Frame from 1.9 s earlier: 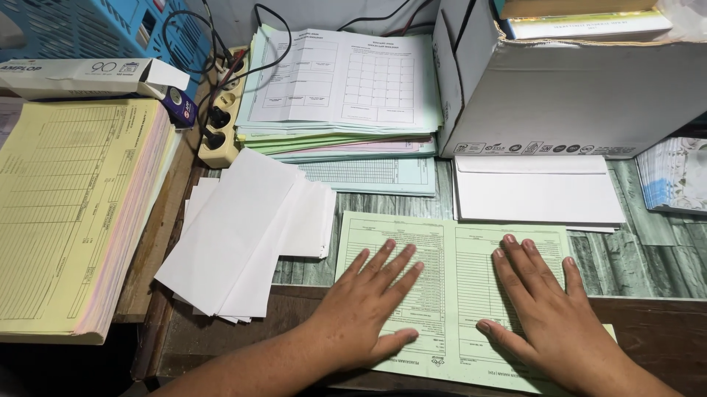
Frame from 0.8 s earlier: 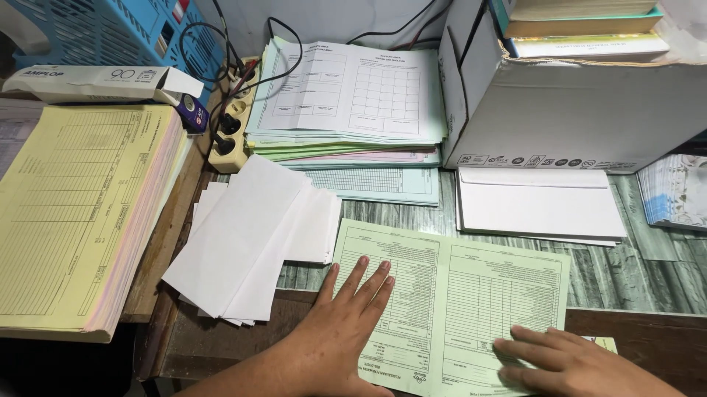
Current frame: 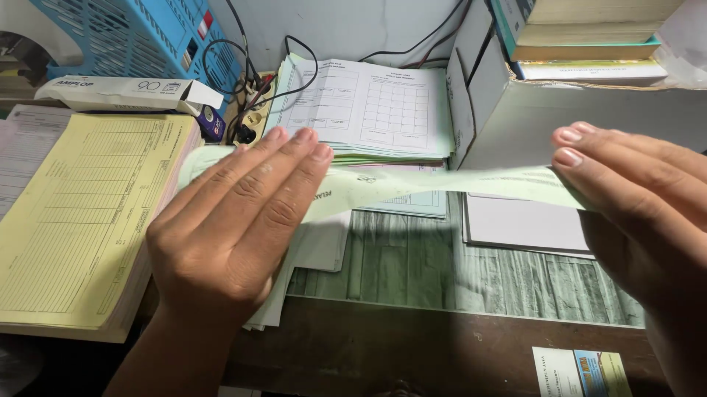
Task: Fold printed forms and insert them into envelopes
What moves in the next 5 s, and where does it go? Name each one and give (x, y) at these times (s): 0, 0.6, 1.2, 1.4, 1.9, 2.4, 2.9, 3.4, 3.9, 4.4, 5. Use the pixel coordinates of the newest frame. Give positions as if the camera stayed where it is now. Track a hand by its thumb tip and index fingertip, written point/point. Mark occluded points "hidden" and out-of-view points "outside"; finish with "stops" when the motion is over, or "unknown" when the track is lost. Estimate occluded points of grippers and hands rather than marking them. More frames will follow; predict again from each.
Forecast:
green printed form: (392, 185) (361, 142) (357, 104) stops
white envelope: (268, 289) (268, 289) (260, 206) (251, 203) (252, 167) (428, 230) (413, 267) (409, 276) (405, 266) (387, 260) (393, 292)
light blue grid form: hidden hidden hidden hidden hidden hidden hidden hidden (422, 263) (433, 260) (445, 250)
left hand: (295, 181)/(324, 151) (290, 178)/(300, 161) (300, 221)/(260, 172) (301, 219)/(258, 176) (244, 183)/(252, 180) (376, 224)/(392, 229) (420, 243)/(365, 171) (420, 264)/(383, 187) (420, 259)/(377, 183) (412, 245)/(373, 181) (395, 229)/(403, 228)
right hand: (565, 166)/(560, 155) (458, 169)/(435, 164) (424, 148)/(415, 124) (407, 180)/(382, 140) (431, 249)/(421, 233) (461, 310)/(446, 229) (446, 285)/(428, 262) (441, 281)/(422, 255) (438, 277)/(421, 259) (445, 266)/(439, 255) (460, 244)/(457, 236)

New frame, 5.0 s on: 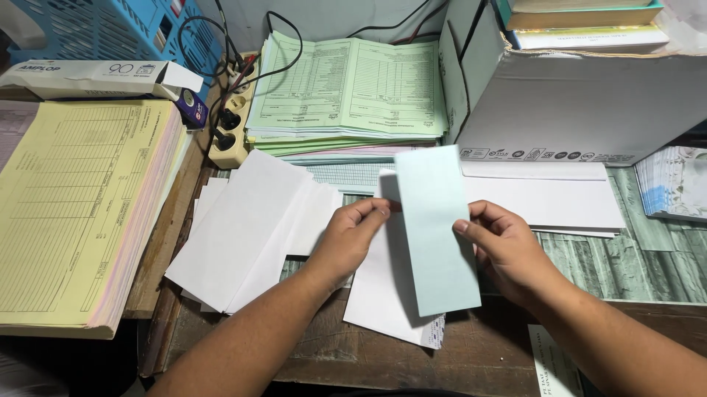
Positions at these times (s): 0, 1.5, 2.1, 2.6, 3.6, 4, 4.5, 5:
white envelope: (384, 276) (521, 199) (524, 193) (551, 199) stops
light blue grid form: (437, 232) (396, 233) (402, 233) (403, 242) (415, 241) (428, 248) (435, 228) (440, 215)
left hand: (386, 211)/(394, 210) (382, 206)/(392, 193) (389, 210)/(401, 198) (404, 229)/(404, 203) (407, 243)/(431, 219) (408, 229)/(413, 242) (376, 203)/(378, 208) (366, 196)/(373, 188)
right hand: (453, 224)/(450, 217) (526, 174)/(523, 150) (504, 231)/(506, 197) (435, 245)/(430, 230) (441, 235)/(440, 227) (451, 244)/(444, 222) (487, 228)/(470, 197) (488, 212)/(475, 189)

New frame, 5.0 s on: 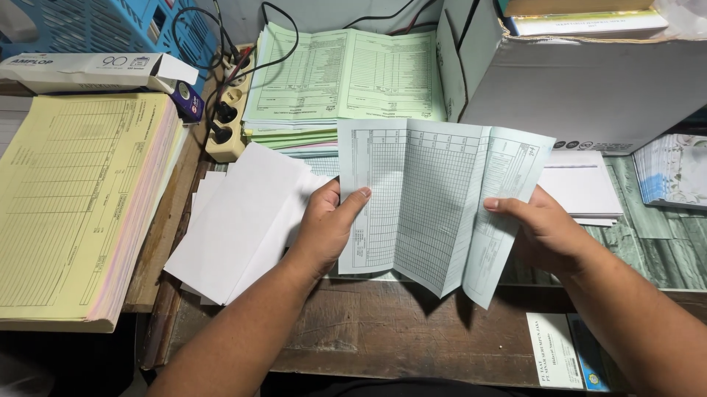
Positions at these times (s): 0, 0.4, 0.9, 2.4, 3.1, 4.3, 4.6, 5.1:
light blue grid form: (440, 207) (459, 166) (447, 219) (456, 301) (455, 299) (457, 294) (460, 278) (418, 123)
left hand: (366, 189)/(373, 180) (335, 167)/(310, 204) (327, 190)/(299, 222) (434, 343)/(434, 249) (457, 354)/(451, 264) (409, 383)/(419, 279) (380, 355)/(414, 310) (242, 152)/(304, 127)
right hand: (488, 203)/(474, 180) (575, 146)/(572, 185) (640, 193)/(612, 181) (458, 331)/(465, 249) (450, 341)/(456, 265) outside/(471, 326) (556, 361)/(513, 306) (558, 75)/(518, 75)

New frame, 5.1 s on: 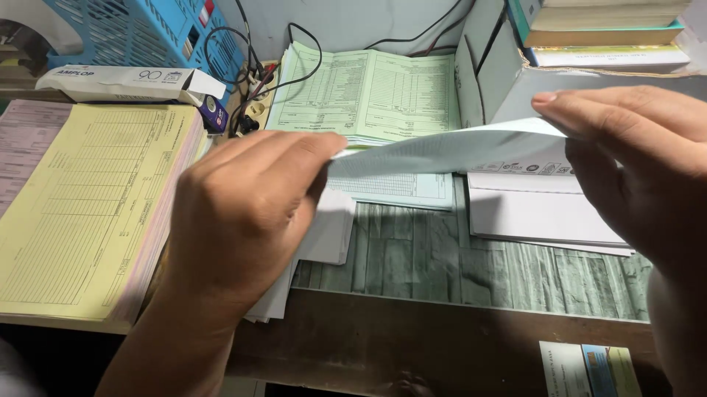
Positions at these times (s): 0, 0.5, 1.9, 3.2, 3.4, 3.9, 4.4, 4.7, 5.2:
light blue grid form: (442, 149) (371, 128) (361, 95) stops
white envelope: (266, 239) (266, 239) (263, 214) (424, 254) (422, 255) (418, 257) (411, 260) (410, 261) (381, 236)
left hand: (273, 170)/(333, 150) (284, 163)/(298, 149) (303, 220)/(267, 158) (433, 265)/(387, 177) (427, 259)/(388, 176) (417, 261)/(383, 180) (421, 268)/(406, 203) (419, 267)/(401, 192) (405, 240)/(378, 179)
right hand: (582, 109)/(542, 107) (448, 156)/(418, 146) (388, 165)/(381, 124) (450, 270)/(430, 241) (447, 269)/(424, 245) (450, 257)/(425, 238) (446, 269)/(422, 246) (444, 261)/(425, 240) (459, 234)/(453, 220)

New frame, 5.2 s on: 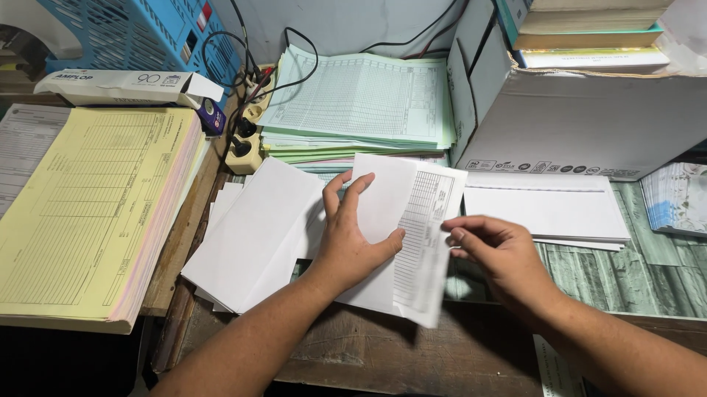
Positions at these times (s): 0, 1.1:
white envelope: (376, 232) (432, 245)
white printed form: (429, 240) (391, 215)
left hand: (400, 238)/(372, 179) (382, 203)/(390, 207)
right hand: (452, 231)/(446, 217) (480, 212)/(464, 230)

